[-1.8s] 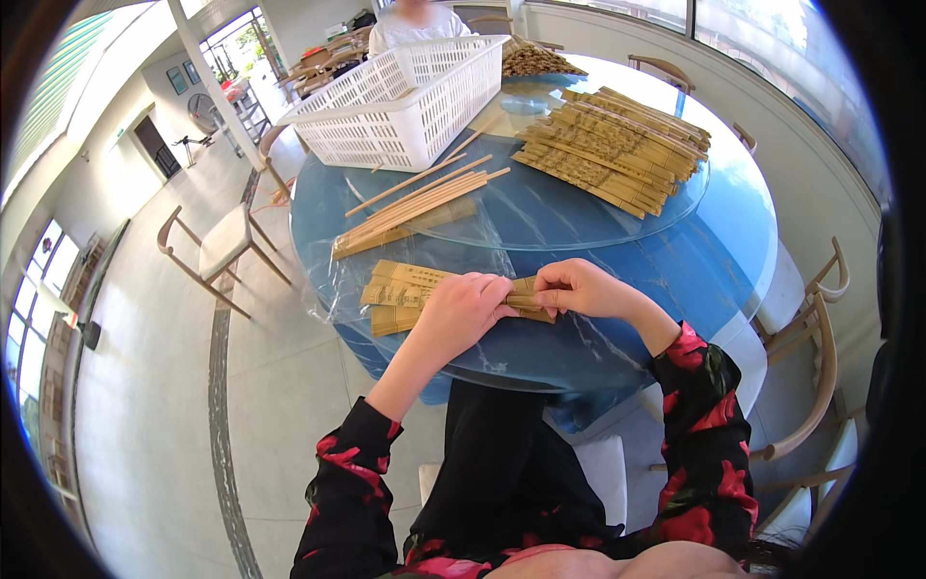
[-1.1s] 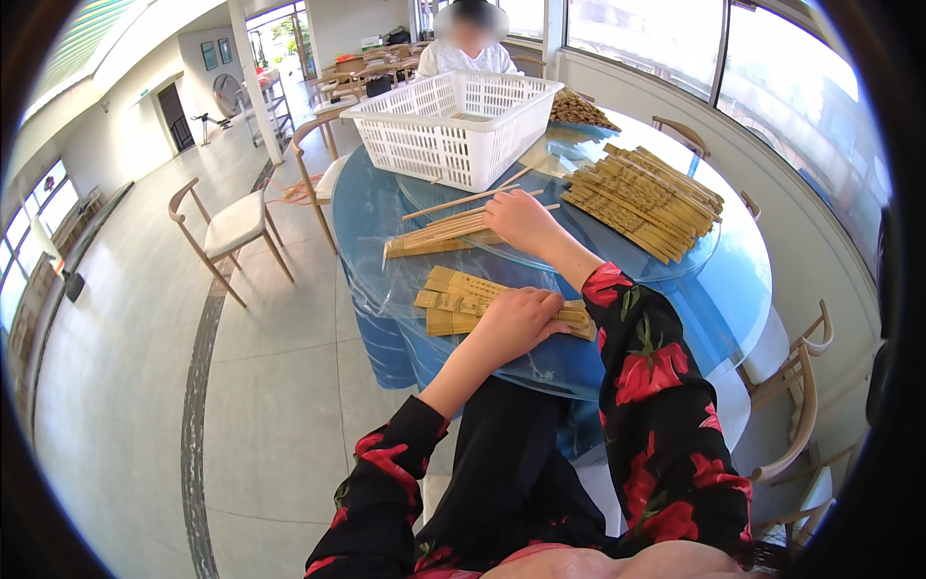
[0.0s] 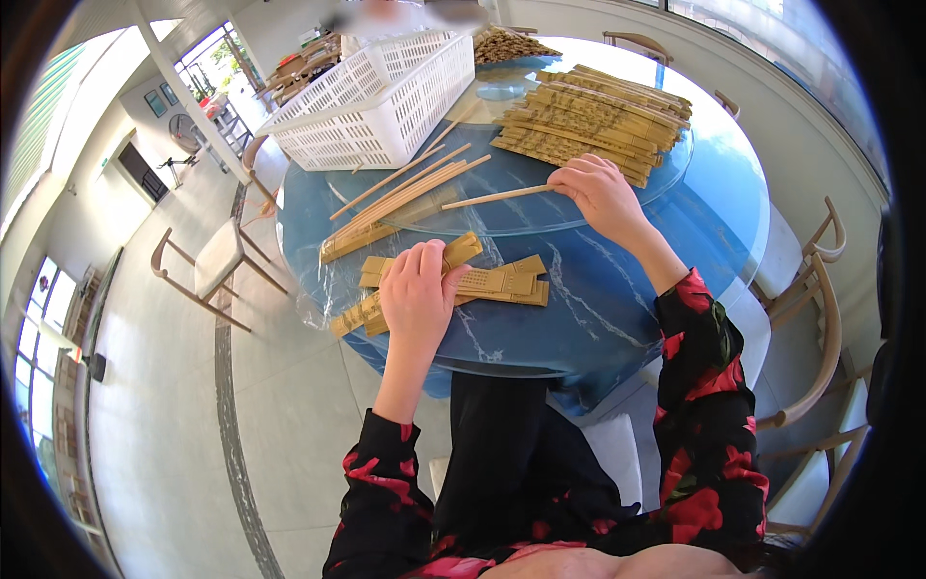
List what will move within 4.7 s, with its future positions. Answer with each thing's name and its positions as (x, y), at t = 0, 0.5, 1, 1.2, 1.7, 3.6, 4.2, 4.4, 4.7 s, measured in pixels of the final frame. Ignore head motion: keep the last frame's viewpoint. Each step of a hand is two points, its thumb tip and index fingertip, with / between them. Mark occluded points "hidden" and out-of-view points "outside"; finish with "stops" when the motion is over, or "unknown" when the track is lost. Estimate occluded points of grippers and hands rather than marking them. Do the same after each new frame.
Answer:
brown paper chopstick sleeve: (408, 285) (399, 285) (398, 290) (411, 287) (417, 290) (443, 266) (448, 276) stops
pair of wooden chopsticks: (524, 191) (541, 201) (518, 221) (526, 236) (501, 256) (484, 251) hidden hidden hidden
left hand: (466, 263)/(442, 248) (453, 262)/(427, 249) (457, 266)/(433, 253) (469, 270)/(449, 255) (476, 278)/(460, 263) (437, 259)/(437, 257) (445, 266)/(446, 261) (443, 264)/(445, 263) (444, 271)/(446, 269)
right hand: (562, 186)/(554, 181) (580, 185)/(570, 183) (573, 201)/(553, 198) (552, 231)/(536, 229) (510, 257)/(510, 243) (535, 207)/(529, 237) (520, 226)/(495, 239) (522, 230)/(492, 240) (518, 240)/(508, 250)

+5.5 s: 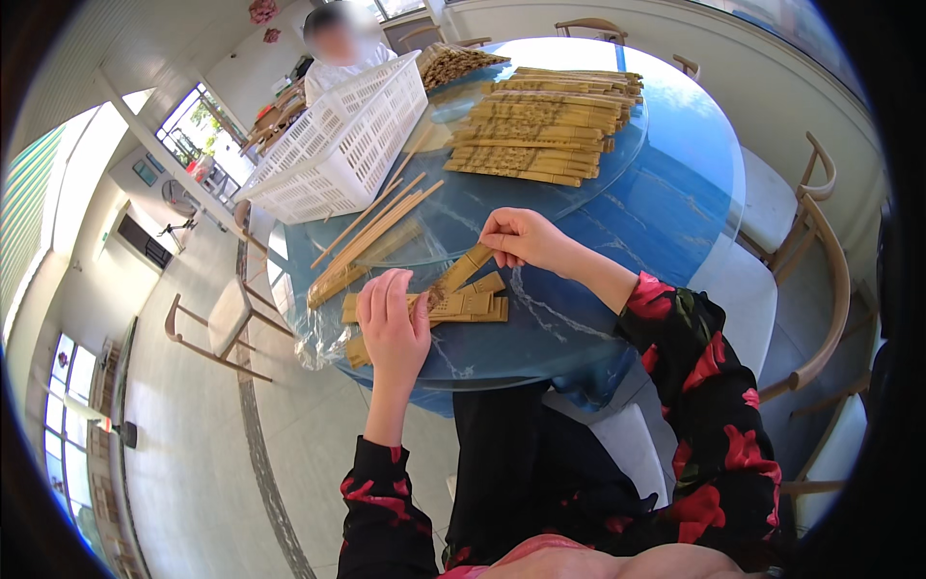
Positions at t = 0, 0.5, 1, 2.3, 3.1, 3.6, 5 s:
brown paper chopstick sleeve: (430, 295) (536, 102) (540, 106) (550, 102) stops
pair of wooden chopsticks: hidden hidden hidden (388, 221) (491, 239) (485, 256) (460, 264)
brown paper chopstick sleeve: hidden hidden hidden (432, 315) (426, 316) (422, 319) (395, 298)
left hand: (416, 293)/(411, 279) (428, 295)/(423, 280) (433, 300)/(429, 284) (344, 261)/(346, 250) (469, 314)/(460, 293) (455, 300)/(453, 289) (405, 285)/(399, 283)
right hand: (482, 233)/(485, 241) (600, 108)/(597, 111) (609, 97)/(603, 93) (461, 229)/(456, 215) (469, 253)/(475, 245) (471, 282)/(476, 273) (452, 282)/(459, 275)

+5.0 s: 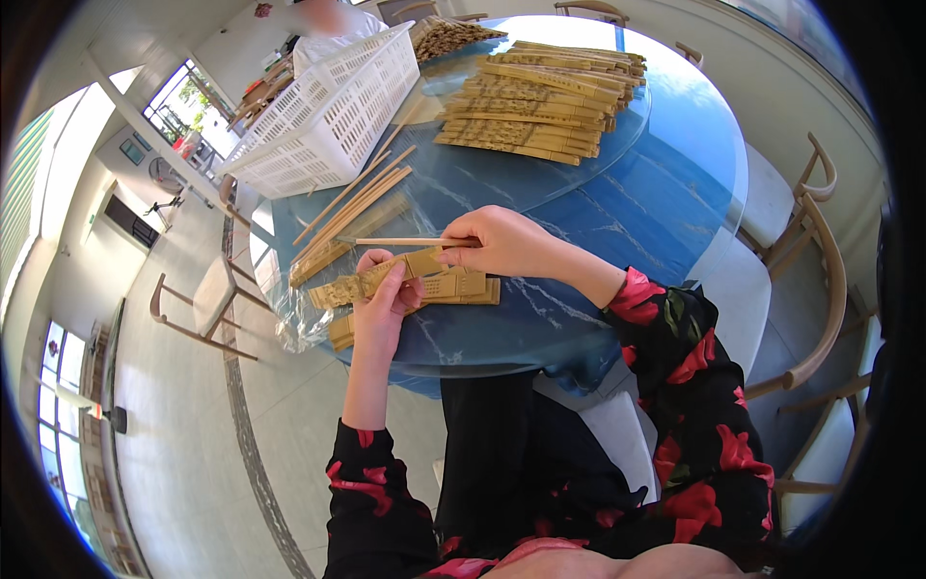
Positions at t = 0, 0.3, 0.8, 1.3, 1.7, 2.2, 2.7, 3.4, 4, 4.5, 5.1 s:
pair of wooden chopsticks: (451, 242) (454, 245) (458, 252) (472, 237) (471, 244) (462, 243) (463, 243) (507, 205) (482, 245) stops
brown paper chopstick sleeve: (382, 276) (376, 283) (381, 288) (403, 264) (404, 278) (397, 288) (397, 290) (390, 283) (400, 288) stops
left hand: (393, 263)/(387, 260) (411, 266)/(403, 260) (435, 277)/(431, 271) (451, 273)/(447, 243) (455, 277)/(446, 250) (451, 274)/(439, 252) (452, 276)/(445, 255) (437, 266)/(425, 246) (459, 281)/(447, 254) (462, 282)/(453, 259) (464, 281)/(449, 263)
right hand: (443, 260)/(450, 252) (455, 265)/(460, 259) (458, 264)/(461, 259) (468, 255)/(470, 255) (462, 259)/(467, 255) (455, 258)/(463, 252) (458, 262)/(466, 257) (493, 211)/(489, 211) (475, 263)/(478, 258) stops

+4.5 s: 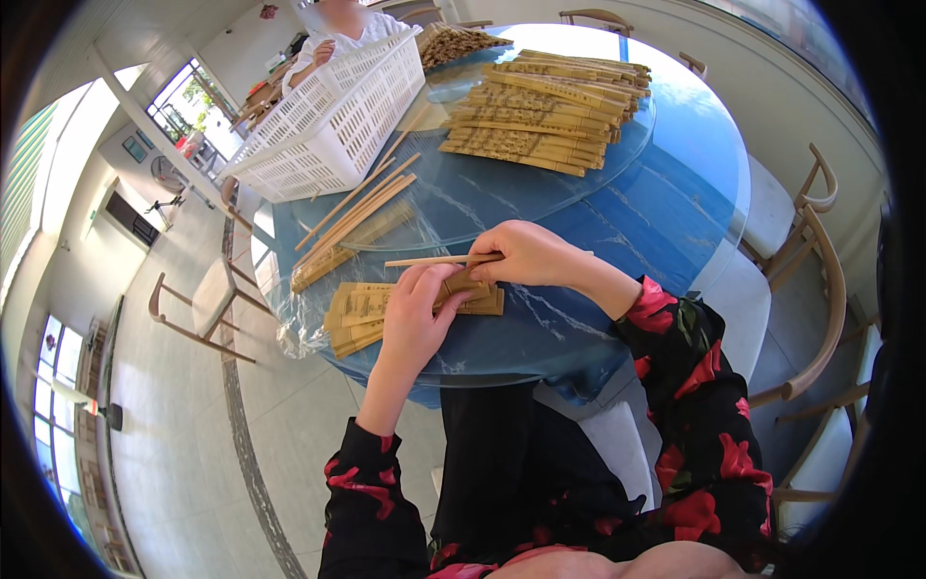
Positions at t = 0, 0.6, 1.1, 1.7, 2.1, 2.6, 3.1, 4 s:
pair of wooden chopsticks: (488, 258) (485, 256) (487, 265) (489, 257) (487, 259) (502, 245) (537, 228) (525, 245)
left hand: (463, 292)/(454, 269) (465, 291)/(450, 273) (466, 301)/(453, 286) (459, 292)/(448, 274) (457, 292)/(448, 276) (454, 289)/(442, 272) (444, 283)/(433, 266) (431, 274)/(432, 270)
right hand: (474, 279)/(478, 272) (473, 276)/(476, 267) (471, 286)/(475, 279) (472, 276)/(472, 265) (469, 275)/(471, 267) (475, 249)/(473, 247) (534, 227)/(521, 233) (502, 256)/(499, 254)

